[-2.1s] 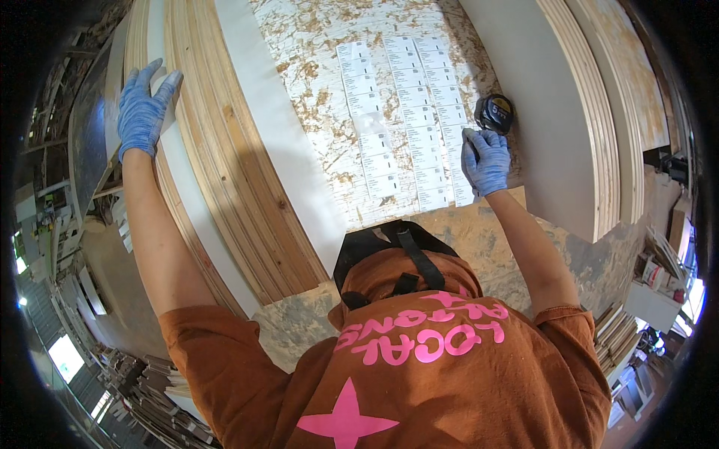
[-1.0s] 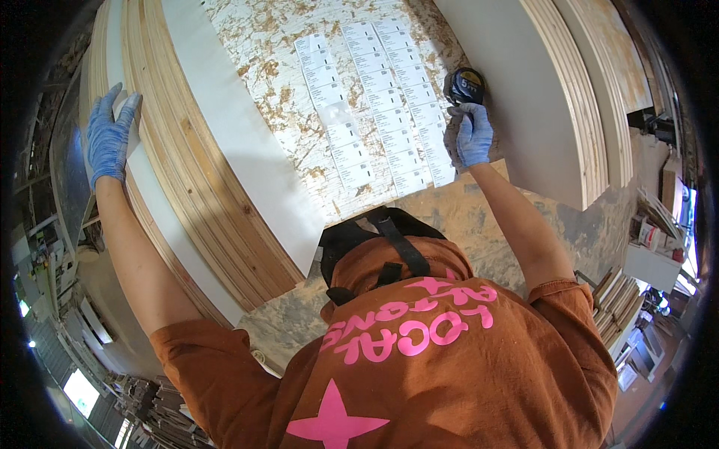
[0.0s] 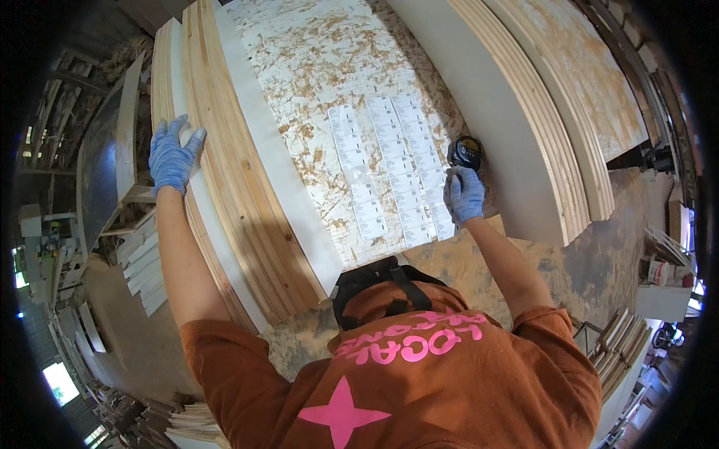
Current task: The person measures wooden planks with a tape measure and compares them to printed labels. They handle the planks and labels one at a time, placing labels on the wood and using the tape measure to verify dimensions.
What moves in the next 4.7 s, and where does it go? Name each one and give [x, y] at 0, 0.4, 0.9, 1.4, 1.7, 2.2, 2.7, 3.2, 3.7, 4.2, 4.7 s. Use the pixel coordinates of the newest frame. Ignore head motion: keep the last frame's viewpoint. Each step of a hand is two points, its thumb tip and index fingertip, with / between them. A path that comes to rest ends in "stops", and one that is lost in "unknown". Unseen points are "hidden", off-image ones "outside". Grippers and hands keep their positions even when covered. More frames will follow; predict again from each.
left hand: [199, 132]/[180, 117] [201, 133]/[181, 118] [198, 136]/[179, 121] [204, 137]/[186, 123] [209, 126]/[189, 115] [216, 120]/[196, 106] [196, 210]/[182, 173] [235, 260]/[217, 230] [227, 263]/[217, 229] [220, 260]/[215, 229] [219, 256]/[211, 235]
right hand: [455, 177]/[455, 171] [455, 177]/[455, 172] [453, 178]/[453, 173] [452, 177]/[451, 172] [454, 175]/[453, 171] [456, 170]/[456, 163] [365, 285]/[374, 261] [256, 329]/[260, 304] [263, 326]/[260, 315] [269, 328]/[270, 323] [256, 326]/[259, 328]

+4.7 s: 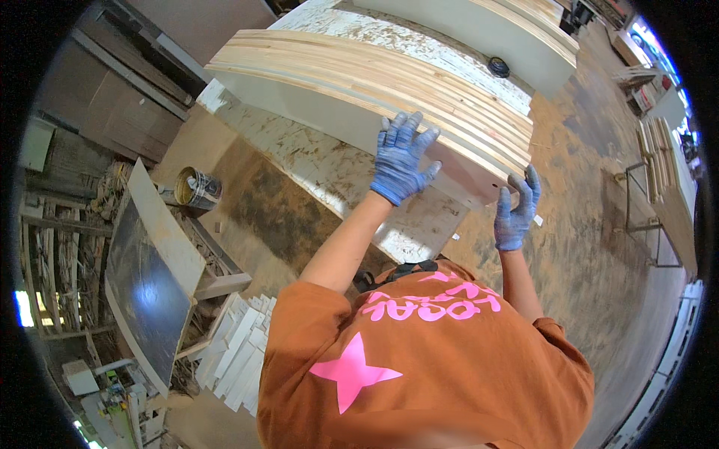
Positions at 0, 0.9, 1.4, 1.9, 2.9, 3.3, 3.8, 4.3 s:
white laminated wooden panel: [348, 126] [374, 127] [362, 155] [381, 205] [354, 208] [355, 195] [414, 197] [414, 197]
left hand: [436, 164]/[435, 131] [427, 163]/[425, 134] [376, 173]/[368, 144] [421, 199]/[398, 178] [340, 225]/[305, 211] [321, 210]/[289, 213] [428, 237]/[408, 222] [511, 226]/[507, 214]
right hand: [505, 189]/[513, 178] [494, 204]/[509, 192] [461, 222]/[471, 206] [514, 249]/[506, 251] [495, 236]/[480, 238] [477, 228]/[460, 229] [528, 256]/[522, 258] [545, 217]/[540, 219]

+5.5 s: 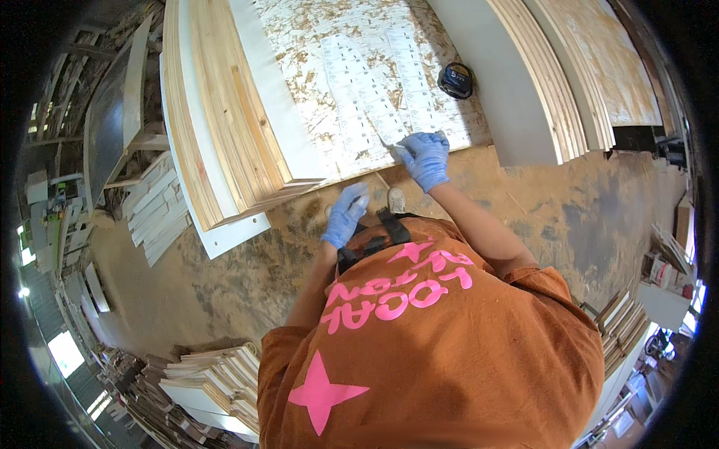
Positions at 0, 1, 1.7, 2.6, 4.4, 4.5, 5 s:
strip of printed labels: [382, 99] [384, 107] [380, 115] [392, 147] stops
left hand: [365, 199]/[363, 186] [384, 157]/[377, 151] [377, 164]/[380, 161] [399, 185]/[393, 165] [390, 191]/[386, 162] stops
right hand: [400, 150]/[405, 145] [414, 150]/[409, 155] [397, 168]/[395, 170] [411, 186]/[407, 178] stops

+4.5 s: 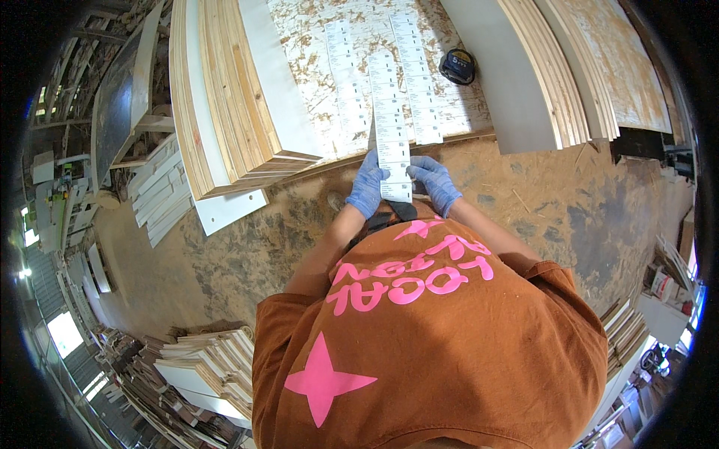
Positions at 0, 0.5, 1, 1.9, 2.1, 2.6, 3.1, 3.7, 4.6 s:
strip of printed labels: [345, 76] [345, 76] [345, 76] [345, 76] [345, 76] [345, 76] [345, 76] [345, 79] [367, 103]
strip of printed labels: [390, 126] [390, 125] [390, 125] [389, 125] [390, 125] [389, 117] [383, 81] [383, 71] [383, 71]
left hand: [387, 173]/[385, 145] [387, 174]/[386, 143] [388, 174]/[386, 144] [386, 176]/[390, 146] [390, 174]/[389, 146] [385, 164]/[385, 145] [364, 153]/[347, 139] [368, 117]/[347, 95] [389, 128]/[363, 105]
right hand: [410, 169]/[406, 163] [410, 168]/[406, 162] [410, 167]/[406, 161] [411, 167]/[406, 161] [410, 168]/[407, 162] [410, 156]/[407, 149] [405, 119]/[408, 112] [428, 156]/[427, 147] [410, 134]/[405, 126]

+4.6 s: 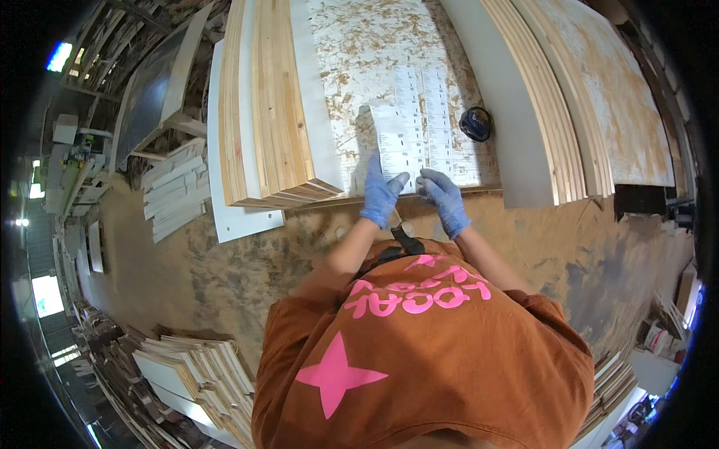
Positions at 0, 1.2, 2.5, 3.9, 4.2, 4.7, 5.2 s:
strip of printed labels: [393, 148] [399, 173] [381, 214] [382, 216] [380, 217] [373, 178] [379, 146]
strip of printed labels: [438, 121] [438, 121] [438, 121] [441, 130] [441, 130] [444, 133] [446, 139]
left hand: [408, 173]/[388, 149] [391, 166]/[371, 129] [377, 216]/[374, 205] [378, 217]/[373, 203] [376, 212]/[363, 194] [376, 176]/[349, 147] [378, 154]/[355, 131]
right hand: [425, 181]/[422, 173] [421, 218]/[415, 201] [441, 203]/[441, 200] [447, 194]/[445, 193] [447, 195]/[446, 194] stops

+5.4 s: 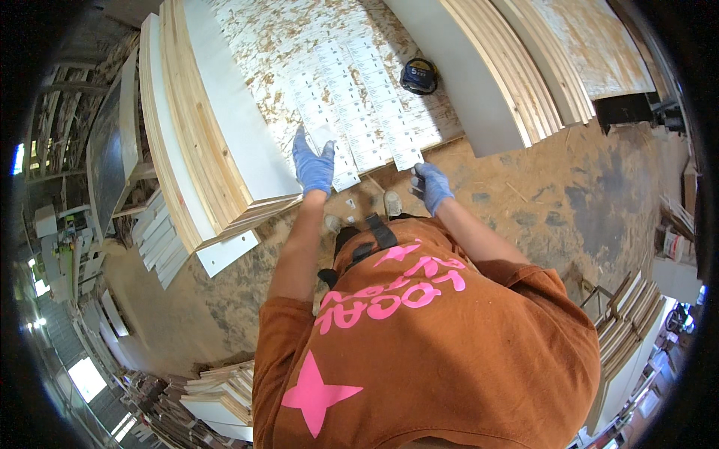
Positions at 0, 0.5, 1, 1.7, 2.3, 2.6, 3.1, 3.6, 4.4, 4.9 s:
strip of printed labels: [388, 106] [386, 117] [394, 128] [397, 143] [367, 184] [306, 206] [233, 271] [220, 296] [216, 302] [211, 279]
left hand: [330, 143]/[301, 127] [384, 148]/[391, 137] [393, 150]/[385, 123] [394, 168]/[390, 141] [363, 175]/[352, 140] [300, 214]/[276, 182] [231, 284]/[196, 262] [208, 305]/[183, 285] [199, 312]/[178, 292] [199, 289]/[172, 271]
right hand: [418, 165]/[416, 164] [412, 178]/[408, 176] [411, 193]/[407, 190] [411, 170]/[410, 153] [389, 215]/[380, 192] [362, 248]/[349, 226] [309, 293]/[297, 280] [283, 310]/[280, 302] [281, 310]/[278, 304] [295, 285]/[294, 279]

